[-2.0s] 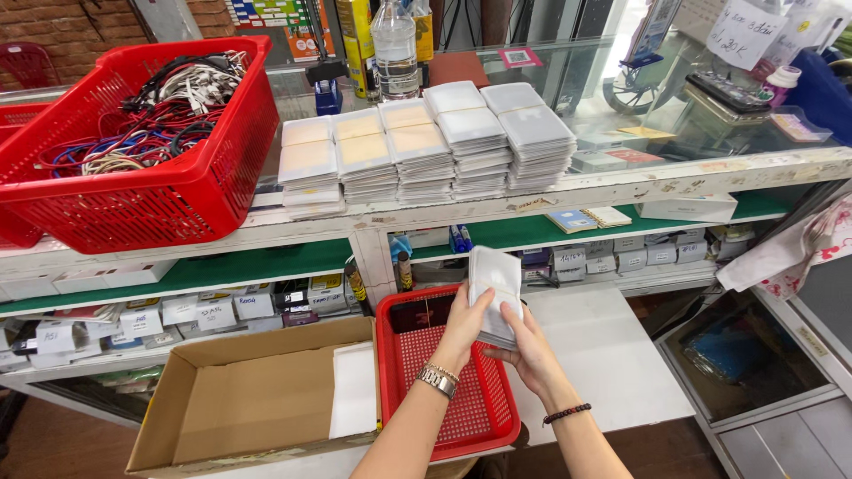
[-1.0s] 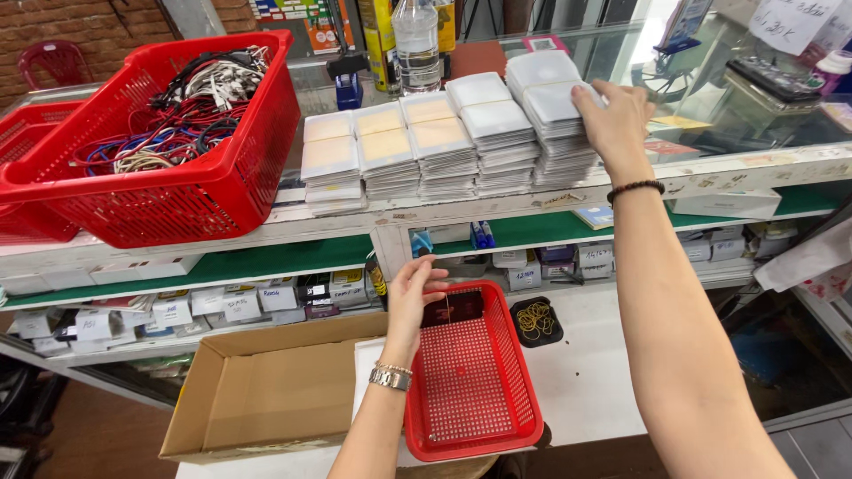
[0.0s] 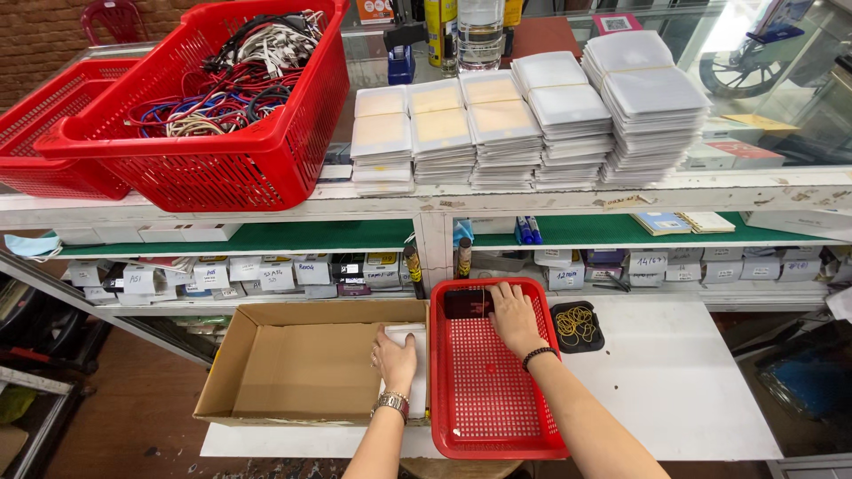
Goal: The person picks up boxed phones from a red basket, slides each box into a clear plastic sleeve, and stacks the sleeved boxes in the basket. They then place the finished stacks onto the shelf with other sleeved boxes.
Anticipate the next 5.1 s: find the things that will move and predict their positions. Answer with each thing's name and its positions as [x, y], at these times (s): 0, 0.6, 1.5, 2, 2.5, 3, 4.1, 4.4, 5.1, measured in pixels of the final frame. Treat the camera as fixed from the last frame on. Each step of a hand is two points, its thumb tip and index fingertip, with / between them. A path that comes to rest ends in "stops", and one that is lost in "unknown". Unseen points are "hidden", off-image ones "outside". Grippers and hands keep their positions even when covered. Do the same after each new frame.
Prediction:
stack of black screen protectors: [469, 303] [481, 317] [489, 342] [490, 347] [494, 345] [466, 355] stops
black screen protector: hidden hidden hidden hidden hidden hidden [495, 272] [491, 279] [467, 346]
translucent plastic sleeve: hidden hidden hidden hidden hidden [405, 366] [443, 341] [453, 358] [467, 339]
left hand: [414, 327]/[374, 317] [493, 336]/[480, 303] [497, 348]/[497, 351] [488, 345]/[508, 350] [434, 309]/[414, 285] [406, 344]/[384, 344] [440, 327]/[444, 324] [444, 326]/[453, 330] [458, 302]/[462, 304]
right hand: [489, 309]/[486, 282] [500, 318]/[490, 307] [505, 296]/[504, 301] [554, 292]/[568, 286] [489, 326]/[486, 321] [466, 343]/[486, 322] [512, 278]/[515, 266] [505, 277]/[529, 224] [483, 323]/[501, 282]

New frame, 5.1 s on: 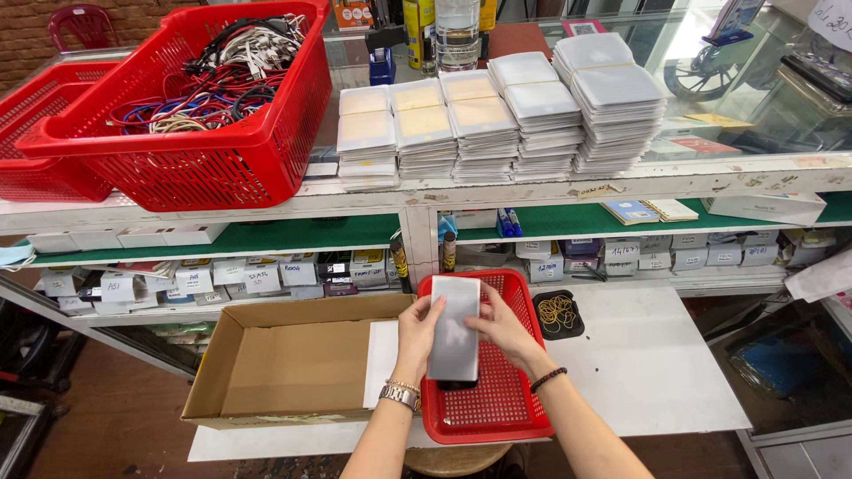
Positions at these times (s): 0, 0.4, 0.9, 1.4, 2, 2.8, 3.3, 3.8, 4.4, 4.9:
black screen protector: [454, 335] [493, 341] [493, 345] [493, 345] [493, 345] hidden hidden hidden hidden hidden
translucent plastic sleeve: [454, 329] [493, 340] [493, 345] [493, 345] [493, 345] hidden hidden hidden hidden hidden
black screen protector: hidden [455, 350] [455, 349] [471, 251] [433, 266] [501, 334] [493, 343] stops
translucent plastic sleeve: hidden [396, 363] [389, 356] [402, 333] [416, 322] [501, 333] [493, 343] stops
black screen protector: hidden hidden hidden [457, 350] [457, 350] [457, 350] [453, 350] [473, 267] [474, 254] [455, 283]
translucent plastic sleeve: hidden hidden hidden hidden hidden [395, 369] [384, 357] [398, 331] [421, 338] [438, 348]
left hand: [444, 297]/[447, 299] [393, 335]/[366, 329] [379, 332]/[375, 341] [402, 322]/[405, 320] [412, 310]/[423, 312] [389, 327]/[358, 319] [377, 327]/[371, 336] [402, 311]/[406, 307] [420, 313]/[431, 316] [435, 314]/[445, 318]
right hand: [469, 317]/[485, 277] [496, 324]/[492, 300] [446, 348]/[475, 318] [476, 262]/[486, 244] [448, 274]/[454, 242] [507, 324]/[500, 301] [440, 355]/[477, 314] [481, 265]/[489, 257] [485, 258]/[490, 242] [473, 259]/[481, 224]

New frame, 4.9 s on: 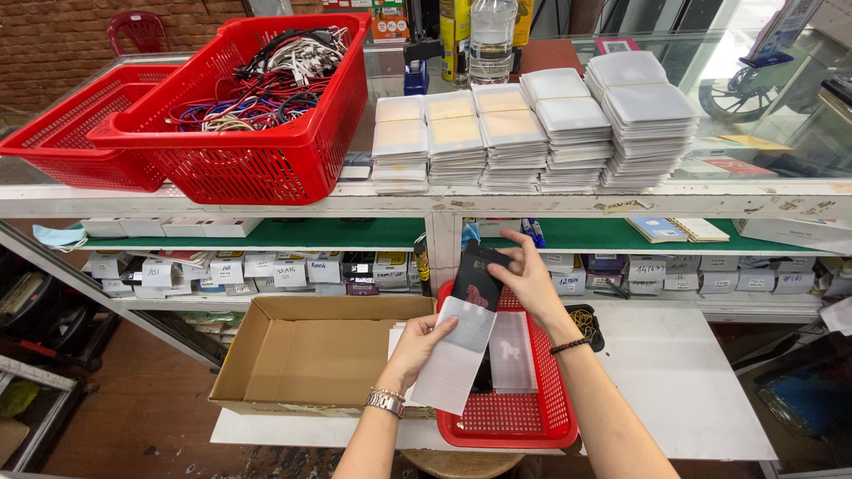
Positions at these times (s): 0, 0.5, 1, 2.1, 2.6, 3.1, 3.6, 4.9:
black screen protector: [475, 291] [492, 326] [512, 354] [512, 354] [512, 354] hidden hidden hidden
translucent plastic sleeve: [454, 355] [492, 327] [512, 354] [512, 354] [512, 354] hidden hidden hidden
black screen protector: [483, 373] [483, 373] [468, 353] [485, 266] [462, 345] [507, 353] stops
translucent plastic sleeve: hidden hidden [409, 368] [439, 327] [460, 344] [507, 354] stops
translucent plastic sleeve with blue writing: hidden hidden hidden hidden hidden [408, 366] [380, 342] [406, 350]
left hand: [453, 320]/[463, 325] [429, 296]/[423, 289] [412, 348]/[385, 343] [434, 317]/[442, 316] [454, 305]/[462, 304] [410, 337]/[386, 337] [381, 314]/[380, 321] [398, 322]/[402, 324]
right hand: [494, 269]/[504, 235] [505, 324]/[511, 299] [462, 361]/[491, 335] [486, 279]/[495, 250] [475, 293]/[471, 266] [514, 344]/[506, 323] [464, 319]/[470, 313] [458, 348]/[483, 327]

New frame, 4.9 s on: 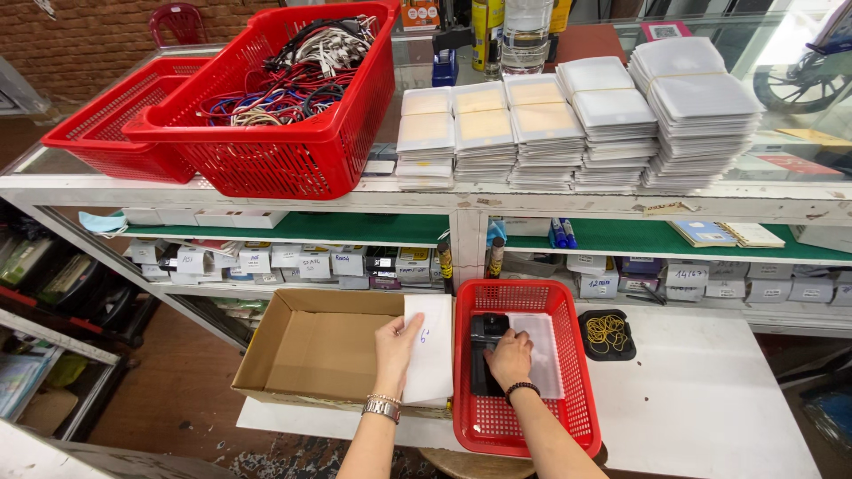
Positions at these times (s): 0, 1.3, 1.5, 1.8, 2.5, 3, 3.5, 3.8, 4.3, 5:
black screen protector: [486, 354] [513, 269] [511, 271] [508, 276] [530, 354] stops
translucent plastic sleeve with blue writing: [427, 346] [461, 344] [465, 349] [468, 349] [530, 353] stops
black screen protector: hidden [493, 360] [493, 360] [493, 360] [493, 360] [493, 360] [487, 349] [507, 258] [517, 254] [529, 272]
translucent plastic sleeve: hidden hidden hidden hidden hidden [429, 358] [412, 344] [425, 324] [453, 328] [476, 349]
left hand: [420, 317]/[423, 319] [468, 325]/[466, 323] [464, 320]/[471, 323] [466, 318]/[474, 323] [431, 307]/[415, 301] [424, 334]/[412, 337] [412, 317]/[409, 322] [426, 311]/[420, 314] [455, 316]/[450, 320] [468, 321]/[473, 322]
right hand: [480, 346]/[507, 326] [533, 268]/[536, 255] [531, 269]/[541, 255] [527, 270]/[543, 243] [533, 336]/[528, 312] [470, 365]/[500, 326] [485, 323]/[498, 313] [533, 257]/[544, 250] [547, 256]/[557, 242] [553, 272]/[569, 262]

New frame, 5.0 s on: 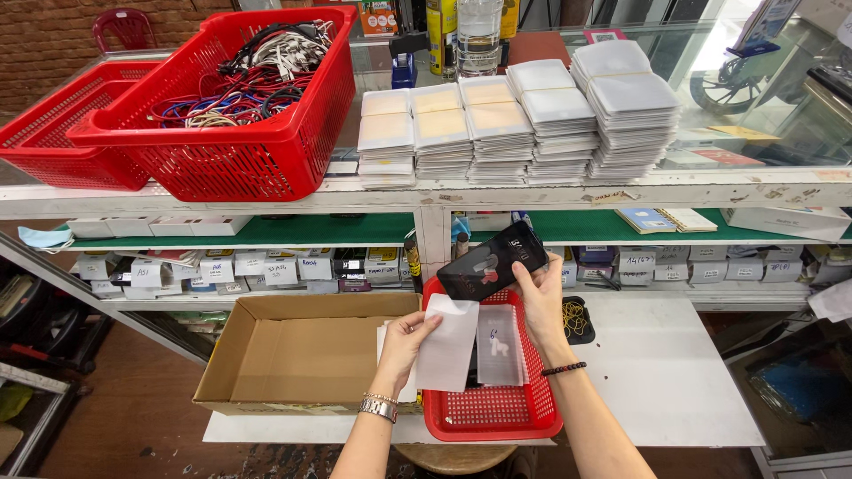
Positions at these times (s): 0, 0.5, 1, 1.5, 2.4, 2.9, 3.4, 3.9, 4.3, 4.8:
black screen protector: [491, 263] [489, 268] [446, 338] [498, 350] stops
translucent plastic sleeve: [446, 343] [449, 339] [446, 336] [498, 350] stops
black screen protector: [458, 351] [458, 351] [458, 351] [458, 351] [458, 351] [458, 351] [455, 356] [456, 355] [478, 284] [492, 259]
translucent plastic sleeve: hidden hidden hidden hidden [405, 363] [400, 364] [398, 364] [359, 357] [392, 328] [435, 315]
translucent plastic sleeve: hidden hidden hidden [393, 353] [325, 361] stops
left hand: [437, 317]/[443, 318] [442, 316]/[447, 319] [442, 286]/[446, 289] [401, 354]/[378, 358] [404, 348]/[377, 348] [411, 348]/[376, 324] [407, 363]/[382, 334] [360, 320]/[356, 321] [396, 310]/[397, 304] [438, 315]/[436, 313]
right hand: [516, 264]/[530, 254] [513, 263]/[525, 243] [463, 308]/[453, 280] [487, 349]/[487, 318] [483, 363]/[486, 321] [448, 368]/[456, 331] [452, 362]/[468, 319] [449, 357]/[478, 322] [475, 281]/[479, 269] [495, 266]/[501, 254]

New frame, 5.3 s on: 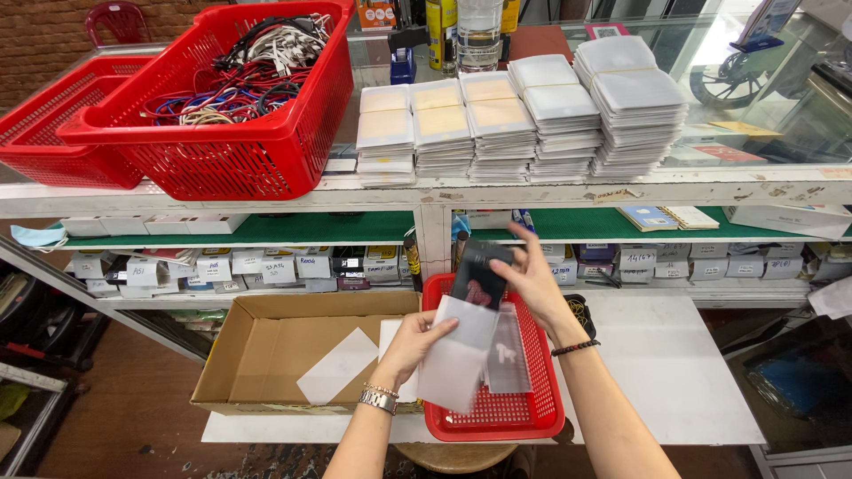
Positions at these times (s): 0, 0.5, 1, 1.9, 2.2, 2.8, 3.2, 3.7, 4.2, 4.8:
black screen protector: [478, 289] [499, 348] [505, 357] stops
translucent plastic sleeve: [457, 354] [499, 346] [505, 357] stops
black screen protector: [458, 351] [458, 351] [458, 351] [457, 353] [459, 348] [491, 245] [482, 254] [499, 244] [484, 257] [460, 342]
translucent plastic sleeve: [337, 366] [337, 366] [336, 360] [339, 349] [337, 318] [431, 322] [454, 332] [444, 345] [445, 344] [459, 333]
left hand: [455, 323]/[463, 324] [425, 300]/[415, 292] [378, 373]/[340, 338] [365, 337]/[344, 346] [350, 303]/[350, 307] [449, 327]/[450, 322] [460, 331]/[461, 325] [450, 323]/[455, 329] [454, 325]/[457, 330] [462, 298]/[467, 305]
right hand: [492, 267]/[498, 238] [501, 311]/[491, 295] [444, 366]/[466, 318] [443, 365]/[477, 314] [444, 353]/[478, 314] [498, 255]/[504, 231] [489, 268]/[492, 251] [501, 256]/[512, 229] [489, 270]/[495, 241] [470, 286]/[461, 265]

